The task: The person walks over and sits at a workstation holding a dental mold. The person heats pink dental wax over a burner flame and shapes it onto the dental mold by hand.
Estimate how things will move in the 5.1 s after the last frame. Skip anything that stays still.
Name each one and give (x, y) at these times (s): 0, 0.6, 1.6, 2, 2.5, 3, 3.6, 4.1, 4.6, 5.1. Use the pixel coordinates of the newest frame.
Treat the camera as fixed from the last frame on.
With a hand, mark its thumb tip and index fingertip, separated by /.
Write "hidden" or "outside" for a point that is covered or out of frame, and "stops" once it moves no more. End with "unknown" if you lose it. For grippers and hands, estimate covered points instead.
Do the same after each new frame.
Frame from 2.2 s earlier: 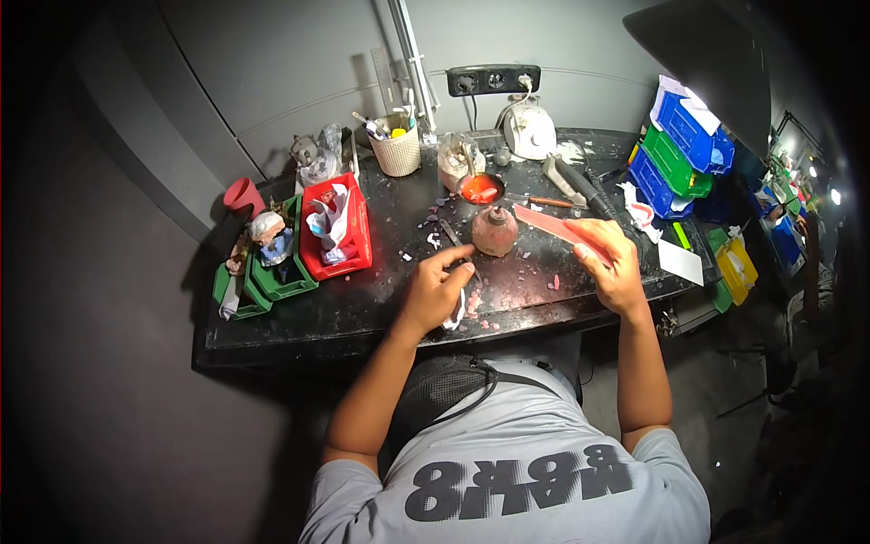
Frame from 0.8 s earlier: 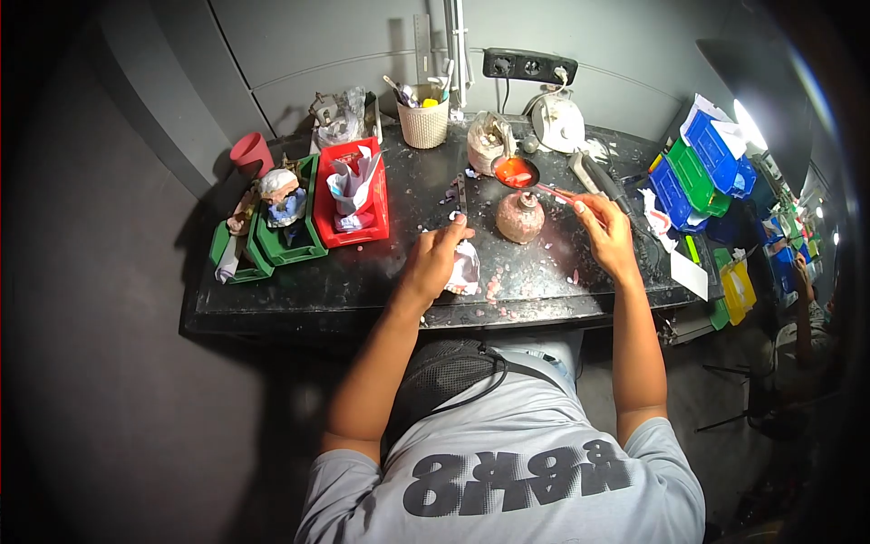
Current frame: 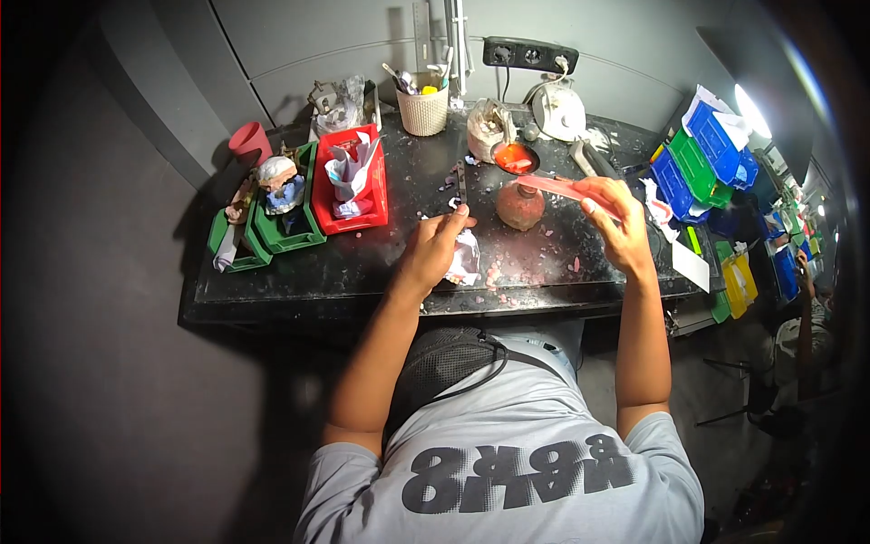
pink wax sheet: (555, 188) (552, 179) (549, 183) (549, 180) (549, 177) (541, 178) (548, 181) (552, 178) (557, 181) (581, 197)
left hand: (461, 205)/(474, 220) (464, 208)/(476, 225) (468, 214)/(477, 229) stops
right hand: (583, 202)/(581, 185) (573, 186)/(571, 179) (582, 194)/(572, 184) (572, 187)/(569, 183) (566, 180)/(564, 180) (567, 186)/(566, 181) (573, 187)/(567, 182) (570, 182)/(569, 180) (584, 188)/(581, 184) (618, 204)/(603, 200)

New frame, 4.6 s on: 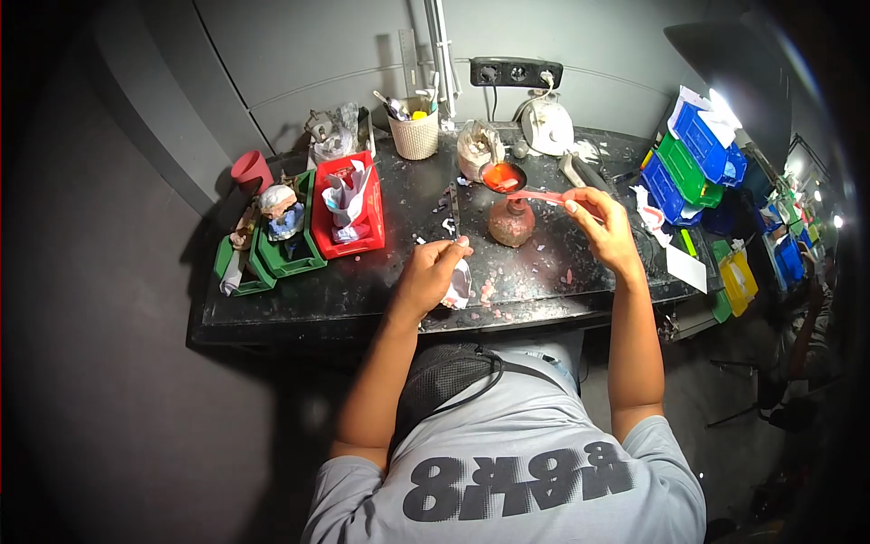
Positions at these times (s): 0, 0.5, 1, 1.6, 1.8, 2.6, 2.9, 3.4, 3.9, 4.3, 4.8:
pink wax sheet: (544, 196) (566, 211) (618, 277) (624, 273) (624, 273) (620, 280) (619, 281) (622, 277) (617, 278) stops
white dental mold: (455, 284) (458, 278) (448, 275) (435, 270) stops
left hand: (464, 237)/(469, 253) (460, 234)/(458, 250) (463, 238)/(450, 247) (563, 311)/(553, 281) (592, 340)/(602, 301) (594, 313)/(602, 303) (592, 313)/(596, 305) (597, 306)/(605, 285) (591, 324)/(604, 292) (590, 319)/(602, 307) (592, 310)/(604, 295)
right hand: (569, 201)/(567, 198) (602, 214)/(588, 211) (626, 260)/(650, 257) (624, 317)/(632, 306) (632, 313)/(636, 308) (623, 320)/(628, 315) (620, 322)/(627, 317) (535, 284)/(536, 267) (460, 244)/(466, 236) (579, 212)/(584, 211) (594, 201)/(590, 192)

